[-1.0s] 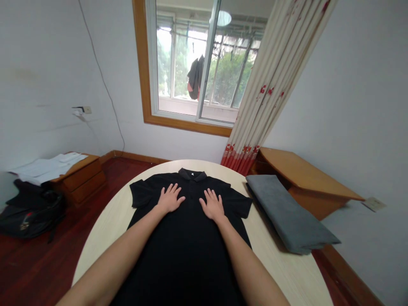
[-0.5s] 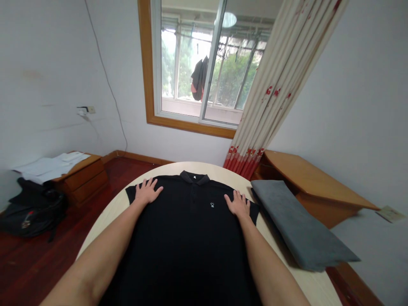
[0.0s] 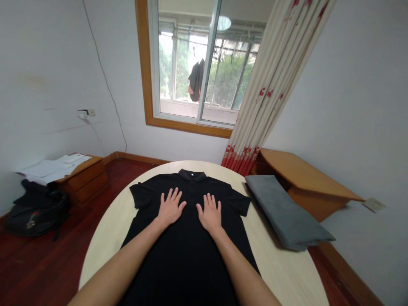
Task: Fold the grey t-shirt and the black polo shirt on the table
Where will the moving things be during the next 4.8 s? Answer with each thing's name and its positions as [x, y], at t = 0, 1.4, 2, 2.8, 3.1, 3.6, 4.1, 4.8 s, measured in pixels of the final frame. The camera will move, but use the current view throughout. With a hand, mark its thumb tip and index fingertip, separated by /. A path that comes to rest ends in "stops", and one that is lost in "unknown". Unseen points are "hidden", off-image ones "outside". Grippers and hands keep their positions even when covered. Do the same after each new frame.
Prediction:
black polo shirt: [189, 234] [183, 248] [186, 250] [190, 242] stops
left hand: [183, 201]/[180, 192] [146, 198]/[143, 199] [154, 198]/[157, 188] [169, 194]/[164, 188] [171, 189]/[164, 181] [171, 192]/[164, 184] [175, 207]/[167, 196] [175, 208]/[169, 197]
right hand: [200, 204]/[206, 195] [224, 227]/[226, 217] [224, 227]/[225, 218] [224, 228]/[225, 218] [224, 228]/[225, 218] [224, 227]/[225, 218] [225, 226]/[226, 217] [236, 200]/[240, 198]

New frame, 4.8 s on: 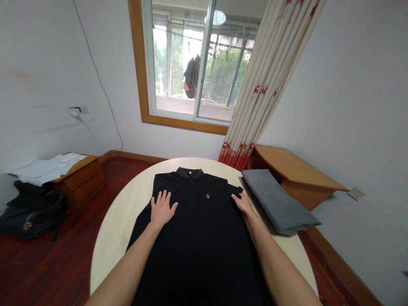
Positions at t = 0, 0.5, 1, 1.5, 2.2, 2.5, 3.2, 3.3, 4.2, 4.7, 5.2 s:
black polo shirt: [193, 231] [194, 233] [196, 227] [196, 227] [196, 227] [196, 227] [200, 220] [199, 220] [198, 223] stops
left hand: [176, 202]/[170, 193] [173, 200]/[171, 192] [174, 201]/[172, 193] [182, 196]/[179, 188] [185, 201]/[183, 192] [184, 218]/[182, 205] [186, 221]/[184, 208] stops
right hand: [234, 193]/[238, 192] [217, 208]/[216, 198] [206, 190]/[209, 184] [213, 181]/[219, 177] [222, 197]/[227, 191] [227, 202]/[228, 194] [220, 180]/[221, 177] [220, 179]/[221, 176] [221, 177]/[224, 173] [217, 179]/[222, 174] [219, 190]/[222, 184]

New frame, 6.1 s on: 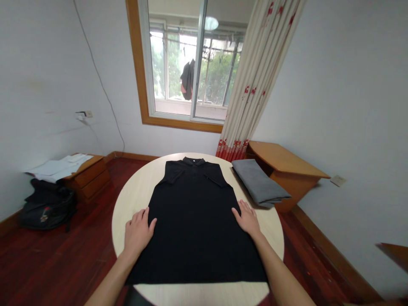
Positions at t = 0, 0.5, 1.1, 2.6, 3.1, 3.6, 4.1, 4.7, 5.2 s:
black polo shirt: [194, 214] [193, 214] [203, 217] [202, 214] [204, 212] stops
left hand: [153, 218]/[147, 208] [160, 229]/[159, 223] [197, 239]/[193, 235] [191, 171]/[188, 166] [191, 166]/[187, 161] [187, 172]/[187, 167] [191, 231]/[198, 212] [197, 283]/[210, 272] [219, 231]/[223, 225]
right hand: [234, 209]/[238, 201] [234, 209]/[238, 202] [223, 211]/[223, 200] [200, 245]/[195, 243] [193, 230]/[191, 213] [193, 223]/[192, 209] [211, 214]/[210, 203] [238, 221]/[242, 210] [237, 230]/[233, 217]

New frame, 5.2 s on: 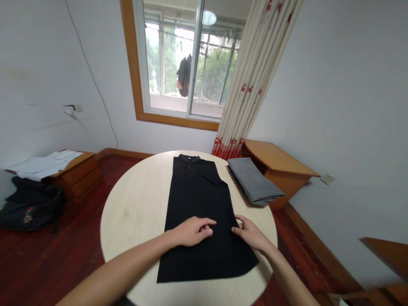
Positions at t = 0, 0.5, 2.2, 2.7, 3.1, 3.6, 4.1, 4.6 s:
black polo shirt: [200, 212] [196, 215] [194, 204] stops
left hand: [213, 231]/[218, 225] [217, 238]/[220, 232] [206, 224]/[207, 231] [187, 204]/[186, 194] [187, 205]/[185, 194] [189, 234]/[192, 215] [195, 248]/[197, 246] [170, 222]/[180, 217]
right hand: [231, 229]/[228, 216] [219, 186]/[220, 191] [193, 171]/[196, 166] [193, 163]/[198, 160] [201, 175]/[202, 168] [207, 239]/[202, 218] [206, 246]/[202, 225] [221, 212]/[217, 203]

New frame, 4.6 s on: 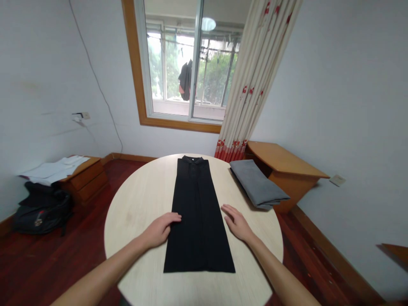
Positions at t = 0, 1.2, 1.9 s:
black polo shirt: [196, 209] [194, 199] [192, 223]
left hand: [171, 227]/[182, 221] [176, 184]/[176, 185] [167, 245]/[163, 235]
right hand: [223, 216]/[220, 207] [212, 189]/[214, 192] [221, 250]/[226, 244]

